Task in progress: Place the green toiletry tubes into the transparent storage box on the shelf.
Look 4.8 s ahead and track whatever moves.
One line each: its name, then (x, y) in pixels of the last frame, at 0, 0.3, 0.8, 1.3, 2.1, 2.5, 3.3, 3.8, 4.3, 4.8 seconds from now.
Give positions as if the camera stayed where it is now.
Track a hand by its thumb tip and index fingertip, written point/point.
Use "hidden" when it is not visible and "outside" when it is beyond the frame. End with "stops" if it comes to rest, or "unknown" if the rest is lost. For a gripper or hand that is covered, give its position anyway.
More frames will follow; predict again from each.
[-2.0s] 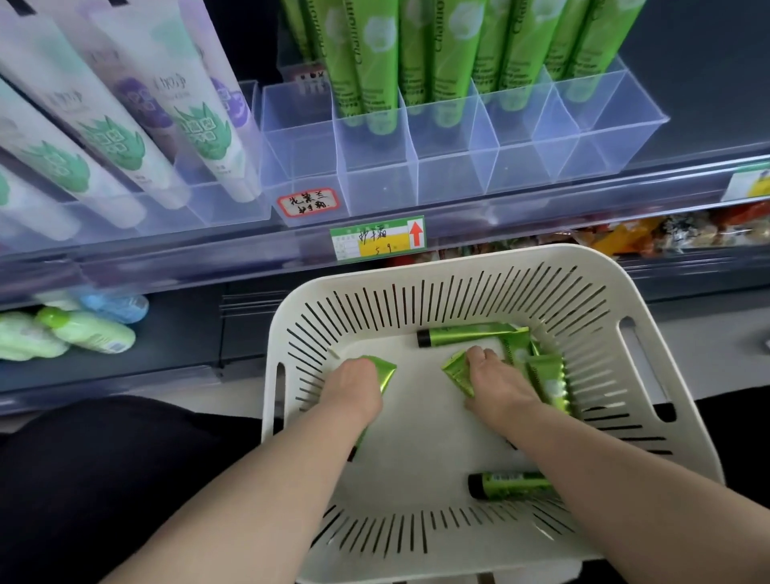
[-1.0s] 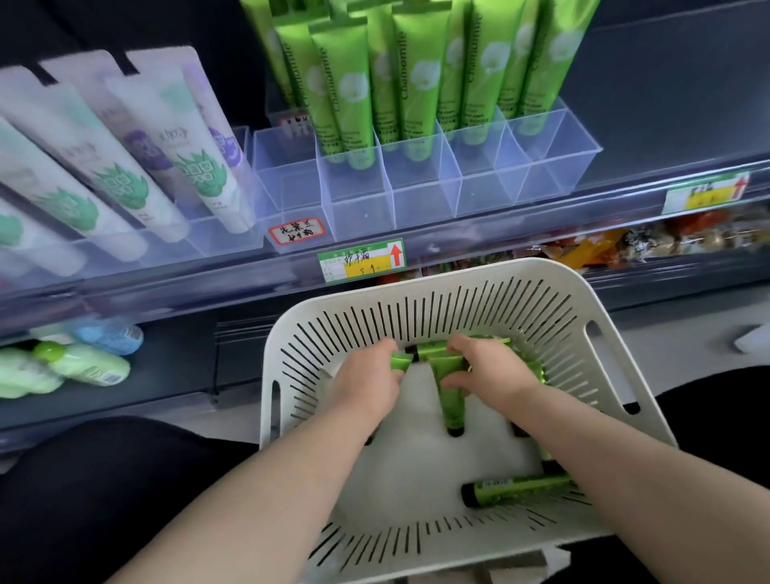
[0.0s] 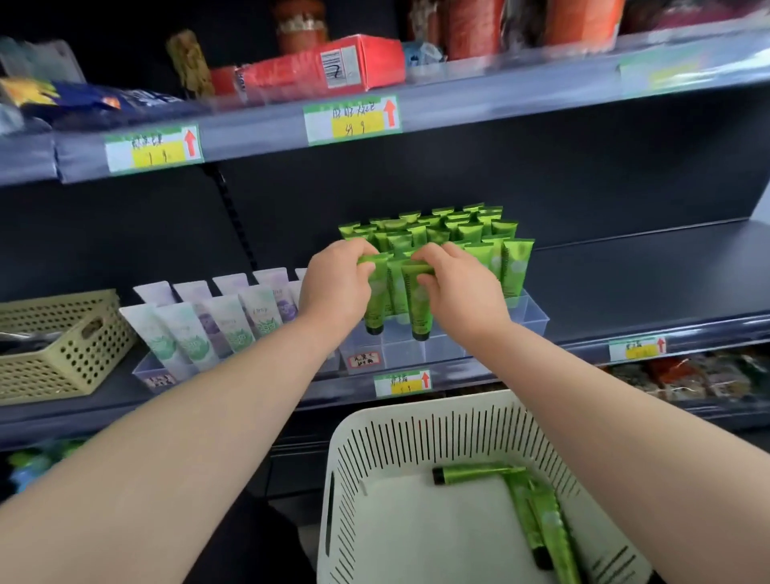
green tube with black cap: (377, 293) (361, 277) (359, 292) (347, 289) stops
green tube with black cap: (417, 301) (403, 295) (395, 293) (367, 272) (365, 294) stops
green tube with black cap: (476, 473) (476, 473) (476, 473) (476, 473) (476, 473) (476, 473) (476, 473) (479, 473) (465, 497) (468, 504)
green tube with black cap: (555, 535) (555, 535) (555, 535) (555, 535) (555, 535) (555, 535) (555, 535) (555, 535) (544, 552) (527, 530)
left hand: (364, 258)/(374, 249) (350, 244)/(358, 234) (344, 251)/(356, 252) (323, 254)/(333, 242) (326, 271)/(341, 257) (355, 315)/(371, 299) (437, 460)/(444, 454) (440, 487)/(457, 469) (442, 492)/(445, 488) (457, 522)/(452, 485)
right hand: (423, 266)/(415, 251) (408, 263)/(400, 249) (396, 259)/(391, 246) (368, 243)/(363, 227) (375, 270)/(359, 250) (409, 315)/(399, 297) (526, 484)/(511, 461) (523, 526)/(497, 478) (531, 533)/(517, 499) (527, 521)/(509, 505)

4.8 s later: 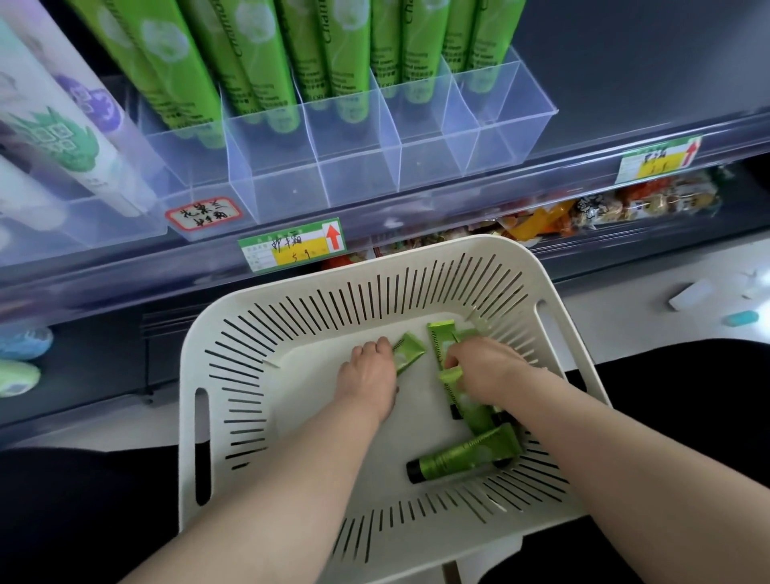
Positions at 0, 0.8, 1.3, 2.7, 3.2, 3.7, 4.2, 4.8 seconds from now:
green tube with black cap: (399, 359) (398, 320) (438, 92) (451, 46) (448, 62) stops
green tube with black cap: (446, 358) (446, 358) (446, 358) (446, 358) (446, 358) (448, 373) (410, 421) (420, 423)
green tube with black cap: (469, 402) (483, 353) outside (521, 46) (516, 52) stops
green tube with black cap: hidden (483, 378) (483, 378) (483, 378) (483, 378) (483, 378) (483, 378) (445, 363)
left hand: (388, 383)/(382, 344) (416, 307)/(404, 284) outside outside (405, 257)/(422, 244) (373, 357)/(382, 346) (342, 386)/(352, 373) (387, 420)/(386, 395)
right hand: (467, 381)/(447, 363) (483, 289)/(468, 265) outside (587, 43)/outside (490, 285)/(467, 236) (456, 379)/(441, 327) (426, 383)/(391, 351) (442, 355)/(436, 339)

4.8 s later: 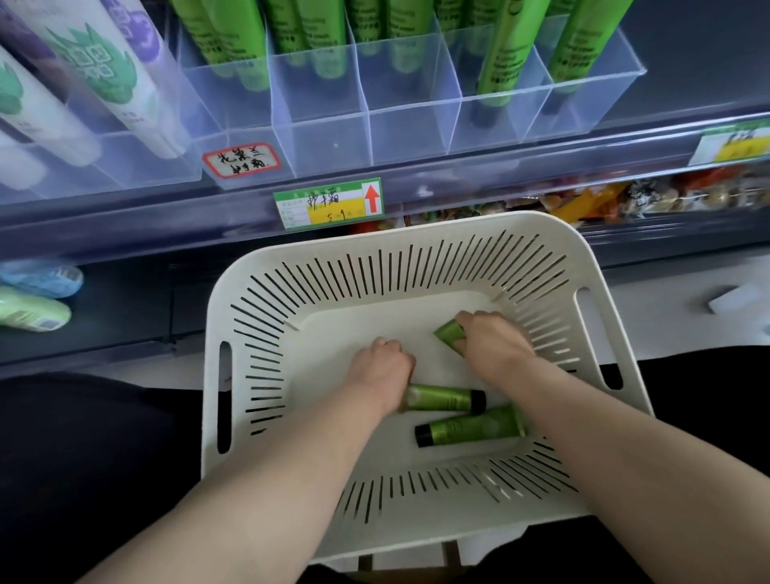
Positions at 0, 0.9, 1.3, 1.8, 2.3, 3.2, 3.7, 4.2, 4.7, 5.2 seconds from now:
green tube with black cap: (436, 399) (379, 302) (300, 57) outside (276, 8) outside stops
green tube with black cap: (467, 342) (467, 277) outside (399, 10) (401, 3) outside stops
green tube with black cap: (470, 427) (470, 427) (470, 427) (470, 427) (470, 427) (470, 427) (470, 430) (462, 412) (430, 337) (347, 274)
left hand: (403, 393)/(403, 368) (372, 242)/(375, 208) outside outside outside (397, 293)/(409, 279) (387, 347)/(388, 335) (373, 351)/(377, 342) (397, 301)/(405, 269) (319, 167)/(326, 166)
right hand: (465, 334)/(460, 317) (495, 246)/(477, 216) outside outside outside (461, 322)/(438, 295) (472, 431)/(453, 395) (470, 420)/(462, 390) (425, 334)/(441, 275) (428, 237)/(403, 225)

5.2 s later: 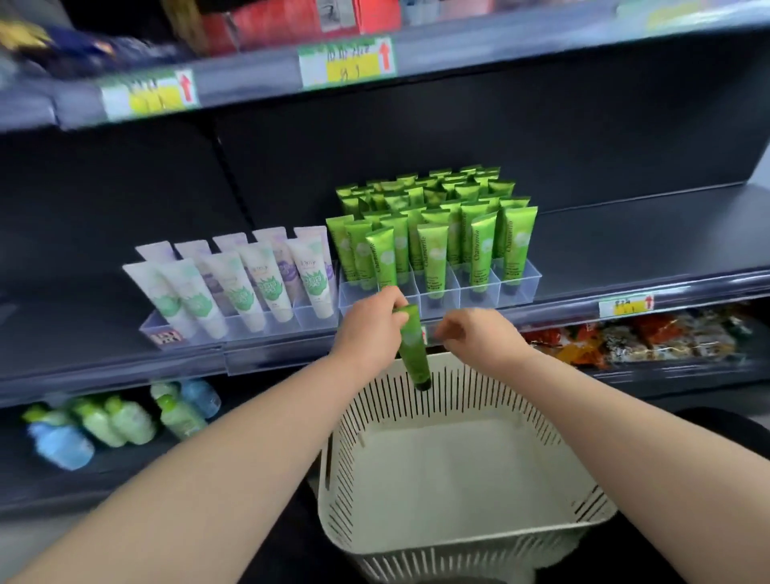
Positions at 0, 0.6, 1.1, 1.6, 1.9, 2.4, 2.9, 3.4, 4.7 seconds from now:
green tube with black cap: (517, 244) (517, 244) (517, 244) (517, 244) (517, 244) (520, 236) (537, 221) (539, 200) (539, 200)
green tube with black cap: (414, 347) (356, 260) (357, 266) hidden hidden hidden hidden hidden hidden
left hand: (404, 308)/(406, 308) (340, 230)/(348, 224) (336, 231)/(349, 222) (423, 215)/(425, 209) (495, 204)/(495, 196) (512, 188)/(513, 191) (509, 190)/(508, 199) (492, 191)/(499, 192) (484, 205)/(484, 205)
right hand: (449, 341)/(437, 336) (417, 256)/(400, 256) (420, 261)/(403, 262) (494, 258)/(473, 260) (553, 242)/(532, 241) (525, 218)/(523, 207) (536, 216)/(527, 211) (561, 216)/(537, 200) (487, 215)/(489, 224)

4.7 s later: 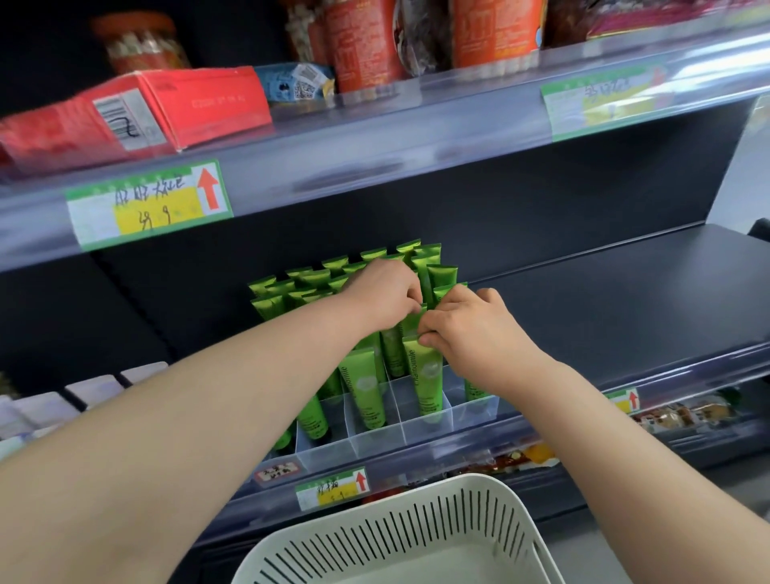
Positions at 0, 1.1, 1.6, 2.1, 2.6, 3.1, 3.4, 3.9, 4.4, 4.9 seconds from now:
green tube with black cap: (426, 377) (412, 394) stops
green tube with black cap: (313, 417) (313, 417) (313, 417) (313, 417) (313, 417) (313, 417) (313, 417) (313, 417) (302, 402) (328, 411)
green tube with black cap: (365, 388) (365, 388) (365, 388) (369, 393) (377, 408) stops
left hand: (420, 306)/(420, 304) (393, 291)/(397, 288) (376, 286)/(378, 280) (334, 302)/(340, 296) (362, 322)/(365, 314) (367, 307)/(361, 308) (335, 319)/(337, 316) (356, 305)/(357, 296) (274, 314)/(283, 307) (284, 323)/(293, 316)
right hand: (420, 331)/(426, 338) (432, 319)/(433, 320) (394, 321)/(396, 310) (362, 347)/(359, 353) (375, 331)/(382, 340) (388, 329)/(389, 333) (390, 327)/(390, 330) (381, 317)/(381, 318) (297, 358)/(286, 346) (326, 363)/(319, 365)

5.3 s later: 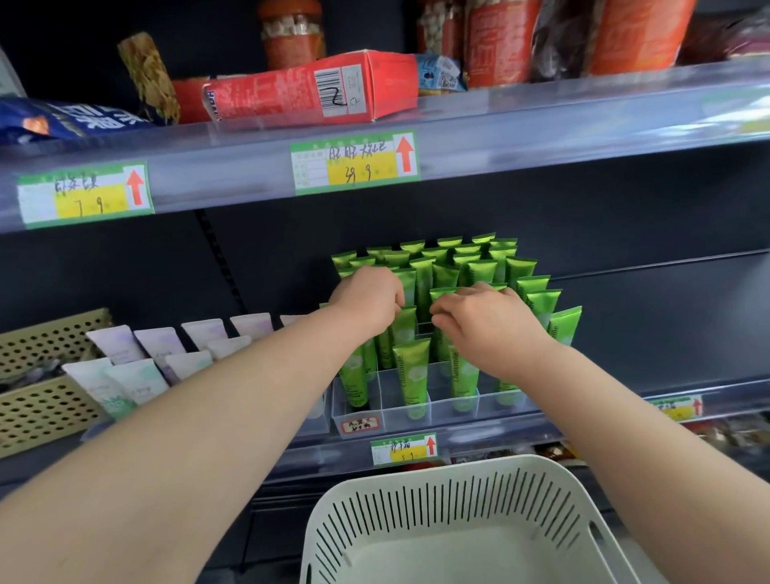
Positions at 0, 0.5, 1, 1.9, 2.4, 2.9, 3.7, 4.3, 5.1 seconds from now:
left hand: (391, 301)/(400, 299) (374, 289)/(383, 289) (398, 286)/(404, 281) (316, 291)/(332, 287) (352, 306)/(360, 304) (340, 291)/(345, 288) (347, 283)/(360, 282) (345, 345)/(350, 316) (340, 438)/(344, 431)
right hand: (434, 311)/(435, 313) (432, 308)/(421, 304) (438, 309)/(430, 304) (373, 335)/(356, 337) (390, 323)/(389, 320) (392, 319)/(388, 317) (407, 320)/(403, 316) (466, 416)/(467, 387) (478, 432)/(492, 376)

